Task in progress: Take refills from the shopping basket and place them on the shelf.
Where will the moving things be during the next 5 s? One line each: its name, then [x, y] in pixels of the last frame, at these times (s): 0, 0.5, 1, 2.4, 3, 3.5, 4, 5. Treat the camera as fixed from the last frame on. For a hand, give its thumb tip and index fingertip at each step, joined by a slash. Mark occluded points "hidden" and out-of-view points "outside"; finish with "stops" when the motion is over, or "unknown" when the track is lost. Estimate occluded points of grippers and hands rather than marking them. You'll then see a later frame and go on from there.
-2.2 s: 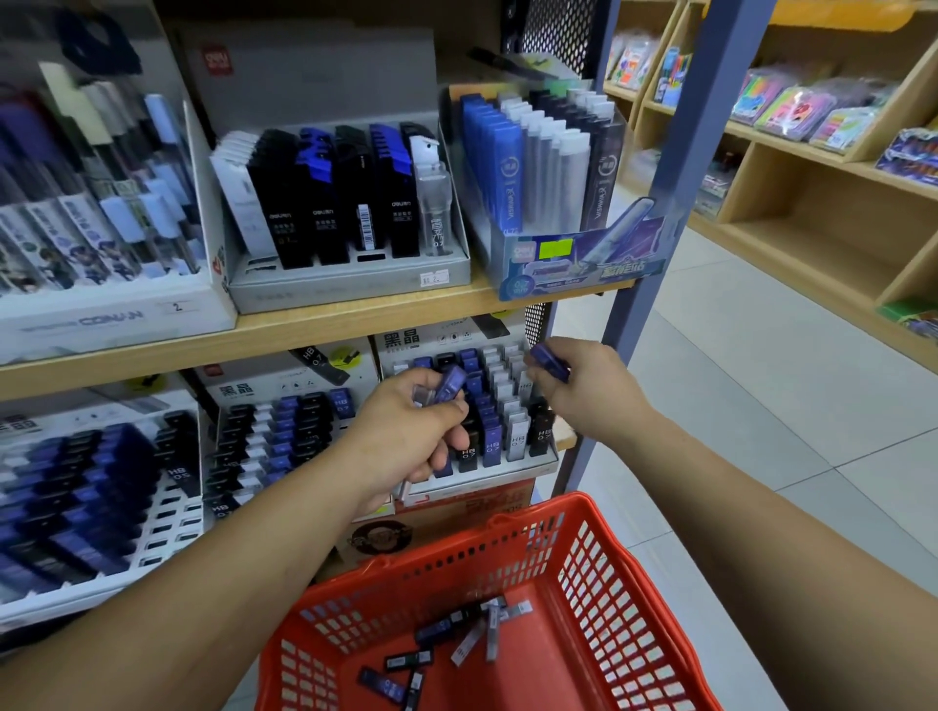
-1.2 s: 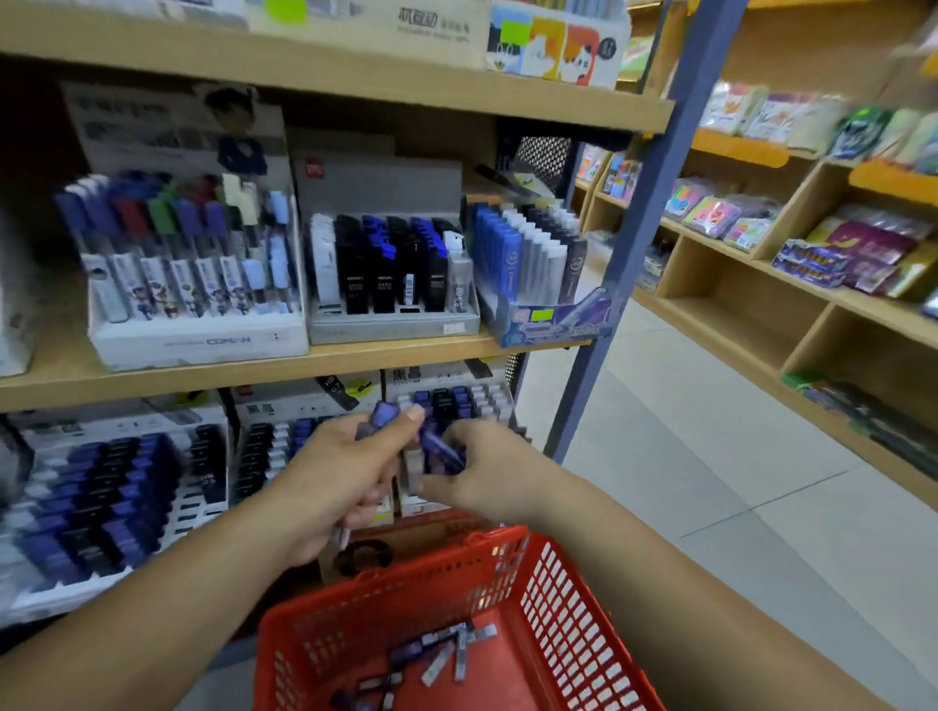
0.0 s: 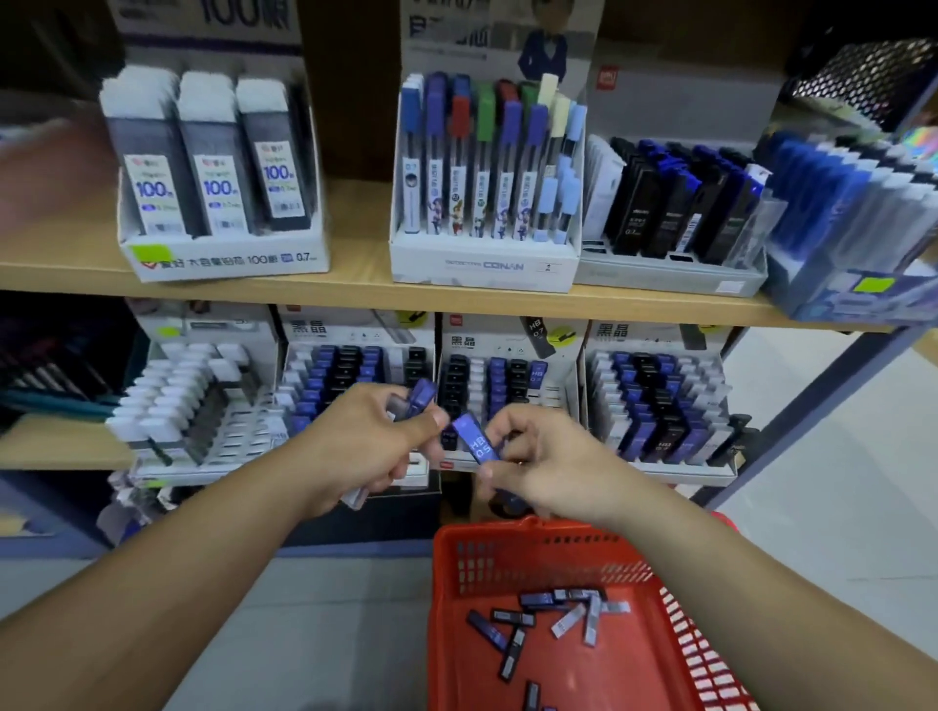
blue HB 0.5 refill case: [481, 447] [423, 371] [399, 382] [377, 443] hidden hidden hidden hidden
blue HB 0.7 refill case: [418, 399] [325, 417] [322, 414] [311, 450] [409, 417] [524, 402] [545, 416] [537, 376]
clear white refill case: [359, 491] [269, 511] [249, 507] [226, 521] [347, 421] [427, 453] [480, 439] [482, 414]
left hand: [441, 409]/[435, 434] [343, 431]/[342, 444] [320, 438]/[312, 438] [302, 477]/[308, 465] [394, 429]/[396, 417] [451, 373]/[451, 435] [482, 391]/[502, 410] [490, 398]/[490, 388]
right hand: [480, 464]/[488, 452] [424, 362]/[429, 335] [414, 360]/[416, 356] [384, 429]/[378, 422] [430, 405]/[428, 391] [548, 373]/[550, 378] [563, 387]/[566, 392] [550, 369]/[544, 364]

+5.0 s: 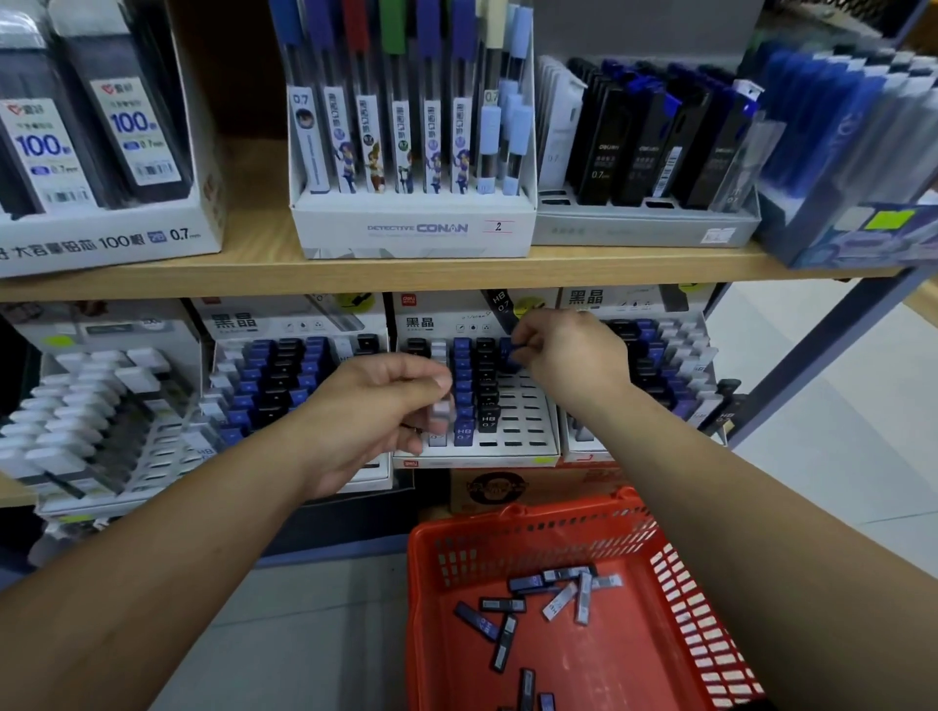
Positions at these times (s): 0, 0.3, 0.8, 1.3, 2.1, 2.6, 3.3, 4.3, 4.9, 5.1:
clear white refill case: [443, 406] [434, 379] [401, 382] [502, 391] [709, 353] [720, 361] hidden hidden hidden hidden
clear white refill case: hidden hidden hidden [604, 412] [732, 427] [734, 436] [733, 439] [502, 353] [461, 351] [487, 378]
left hand: [450, 387]/[451, 375] [439, 347]/[439, 371] [391, 354]/[392, 358] [493, 362]/[486, 354] [710, 346]/[717, 333] [715, 354]/[726, 346] [781, 390]/[788, 393] [512, 336]/[519, 331] [440, 334]/[444, 321] [479, 360]/[481, 344]
right hand: [520, 345]/[513, 341] [529, 347]/[512, 341] [509, 350]/[503, 349] [596, 405]/[569, 371] [787, 387]/[769, 387] [793, 395]/[776, 394] [797, 445]/[768, 406] [562, 410]/[568, 429] [518, 445]/[527, 429] [523, 447]/[533, 437]

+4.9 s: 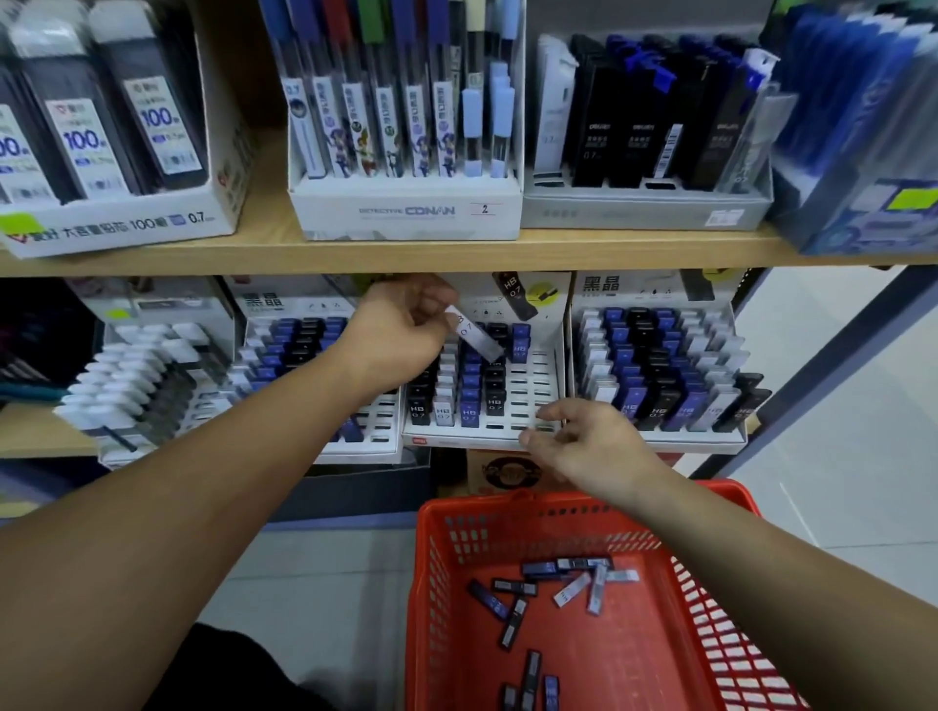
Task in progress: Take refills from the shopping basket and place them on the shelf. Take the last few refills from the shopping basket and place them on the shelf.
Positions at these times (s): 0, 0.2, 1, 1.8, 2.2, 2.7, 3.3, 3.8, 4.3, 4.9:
clear white refill case: [475, 336] [499, 363] hidden hidden [529, 328] stops
bunch of mostly black refill cases: [507, 604] [507, 604] [507, 604] [507, 604] [507, 604] [507, 604] [507, 604] [514, 614] [535, 626] [541, 636]
bunch of blue, clear and black refill cases: [582, 578] [582, 578] [582, 578] [582, 578] [582, 578] [582, 578] [582, 578] [605, 572] [620, 608] [583, 596]
left hand: [447, 318]/[451, 305] [482, 344]/[484, 328] [536, 327]/[546, 324] [539, 327]/[549, 323] [619, 470]/[612, 471] outside [513, 670]/[500, 657] [535, 647]/[479, 591] [536, 648]/[513, 597] [545, 648]/[528, 619]
right hand: [521, 430]/[533, 415] [526, 432]/[539, 423] [550, 434]/[564, 446] [560, 426]/[573, 442] [628, 574]/[649, 583] [604, 671]/[616, 680] [538, 697]/[557, 684] [609, 579]/[616, 563] [604, 612]/[629, 597] [575, 615]/[589, 574]

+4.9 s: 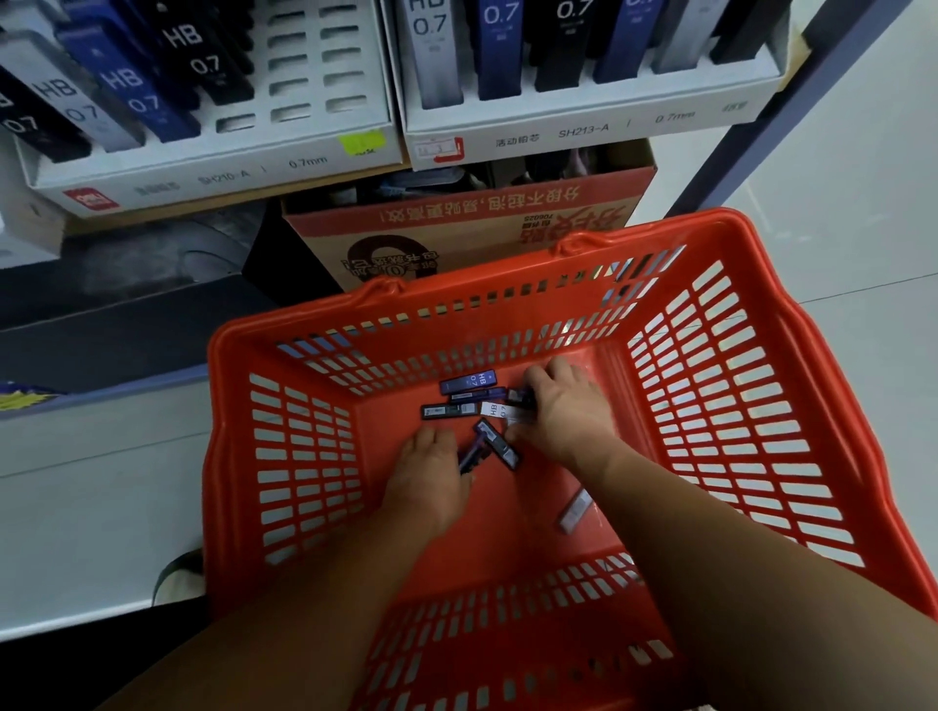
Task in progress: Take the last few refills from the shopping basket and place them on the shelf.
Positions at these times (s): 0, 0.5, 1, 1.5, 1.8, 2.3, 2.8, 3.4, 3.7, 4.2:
bunch of mostly black refill cases: [469, 454] [449, 449] [460, 428] [454, 443] [483, 432] [450, 411] [463, 407] [480, 436] [480, 431] [443, 447]
bunch of blue, clear and black refill cases: [522, 403] [516, 403] [540, 404] [593, 442] [606, 520] [576, 453] [559, 444] [541, 434] [547, 442] [517, 458]
left hand: [472, 468]/[452, 440] [437, 476]/[436, 459] [457, 461]/[464, 451] [491, 444]/[459, 450] [503, 437]/[478, 439] [453, 422]/[457, 415] [466, 431]/[450, 400] [483, 456]/[471, 431] [480, 440]/[468, 431] [464, 433]/[465, 434]
right hand: [506, 428]/[525, 379] [521, 410]/[531, 393] [501, 395]/[511, 396] [568, 417]/[569, 419] [562, 500]/[581, 491] [553, 418]/[540, 439] [518, 422]/[527, 425] [511, 420]/[527, 419] [511, 437]/[533, 438] [495, 456]/[511, 459]

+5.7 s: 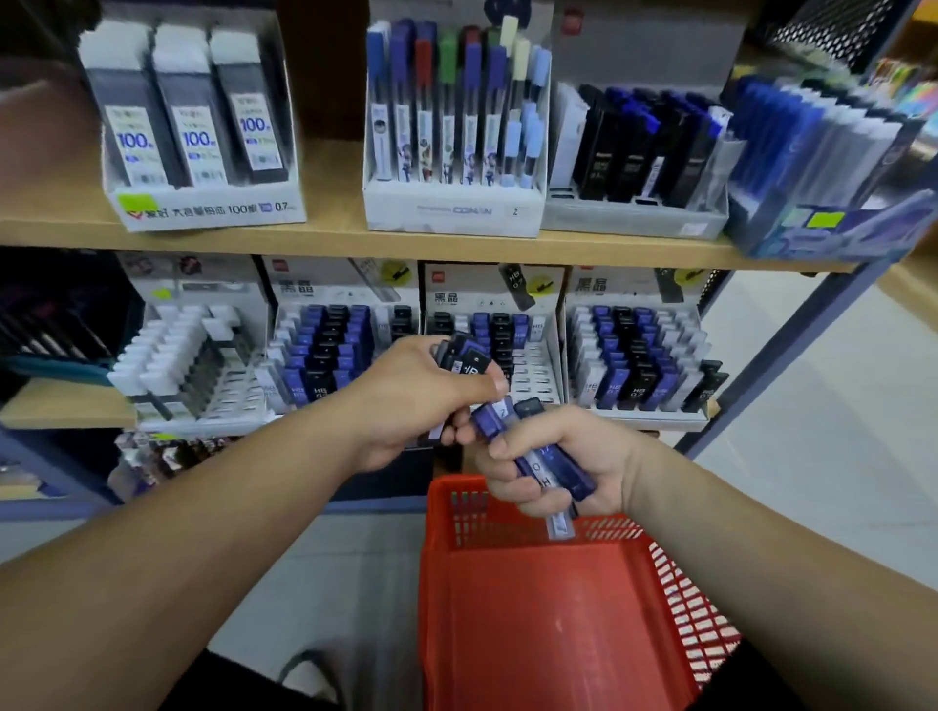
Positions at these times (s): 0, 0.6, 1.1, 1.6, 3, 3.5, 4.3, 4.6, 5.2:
bunch of mostly black refill cases: [459, 367] [465, 357] [495, 363] [450, 356] [516, 328] [518, 307] [531, 332] [511, 329] [451, 357]
bunch of blue, clear and black refill cases: [538, 459] [569, 421] [590, 388] [579, 344] [591, 366] [613, 377] [612, 340] [595, 327] [553, 346]
black HB refill case: [472, 361] [487, 352] [498, 345] [531, 361] hidden hidden hidden hidden hidden
blue HB refill case: hidden hidden [517, 350] [462, 345] [549, 361] [526, 337] hidden hidden hidden
black HB 0.7 refill case: hidden hidden hidden [442, 345] [518, 326] [518, 308] [543, 341] [541, 348] [540, 379]
clear white HB refill case: hidden [555, 363] [580, 339] [571, 339] [582, 325] [609, 341] [609, 315] [588, 315] hidden
left hand: [505, 386]/[499, 390] [498, 336]/[497, 350] [546, 374]/[537, 362] [468, 375]/[474, 368] [544, 350]/[549, 326] [529, 320]/[530, 295] [560, 366]/[567, 337] [551, 352]/[538, 337] [477, 319]/[471, 349]
right hand: [490, 457]/[462, 448] [521, 393]/[531, 391] [546, 350]/[543, 359] [551, 351]/[564, 348] [553, 343]/[555, 355] [575, 355]/[576, 362] [576, 331]/[582, 325] [561, 335]/[569, 330] [545, 361]/[550, 339]

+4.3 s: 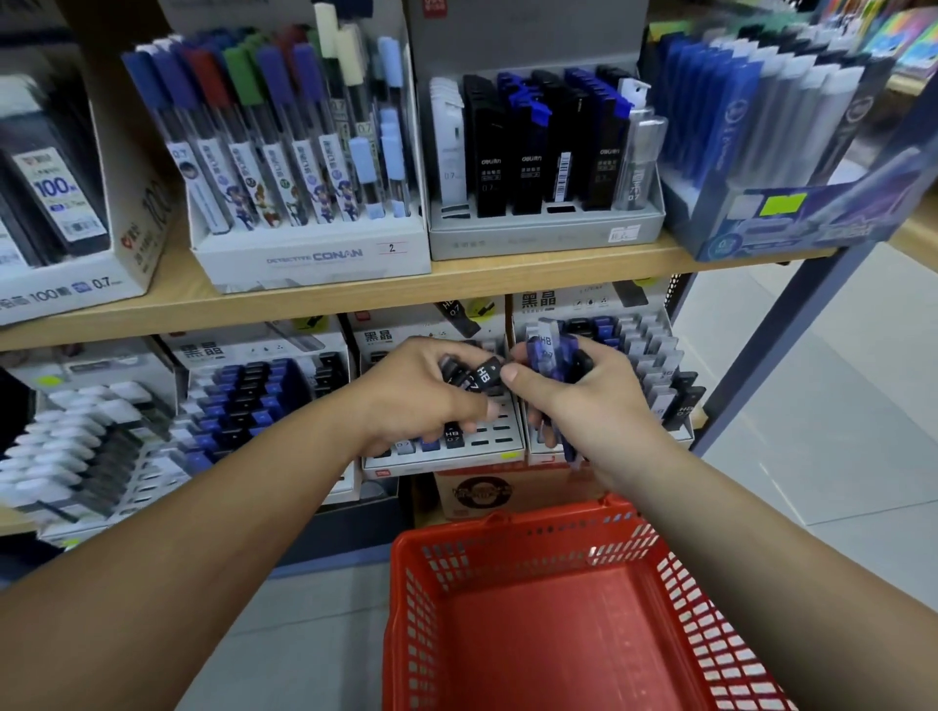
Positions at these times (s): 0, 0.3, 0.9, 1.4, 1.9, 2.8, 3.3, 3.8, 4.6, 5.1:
bunch of mostly black refill cases: [460, 374] [436, 374] [372, 415] [362, 392] [374, 373] [467, 372] [473, 380] [478, 360] [476, 329] [487, 342]
bunch of blue, clear and black refill cases: [554, 374] [533, 359] [494, 382] [474, 400] [484, 379] [583, 424] [578, 416] [557, 447] [575, 437] [585, 426]
black HB 0.7 refill case: [482, 378] [480, 387] [490, 418] [478, 431] stops
black refill case: hidden hidden [364, 423] [385, 401] [423, 406] [473, 405] [478, 410] stops
clear white HB refill case: [547, 344] [522, 346] hidden hidden hidden [567, 377] [567, 370] [522, 391] hidden hidden
left hand: [498, 411]/[505, 373] [484, 397]/[472, 377] [397, 366]/[395, 402] [404, 415]/[392, 383] [412, 396]/[406, 384] [472, 396]/[459, 382] [480, 412]/[453, 400] [522, 384]/[518, 388] [489, 342]/[482, 331] [492, 349]/[490, 332]
right hand: [509, 369]/[517, 359] [494, 374]/[504, 366] [488, 401]/[491, 373] [493, 413]/[475, 392] [459, 405]/[471, 396] [528, 405]/[536, 404] [524, 401]/[530, 399] [515, 444]/[492, 430] [530, 404]/[518, 403] [541, 391]/[527, 385]

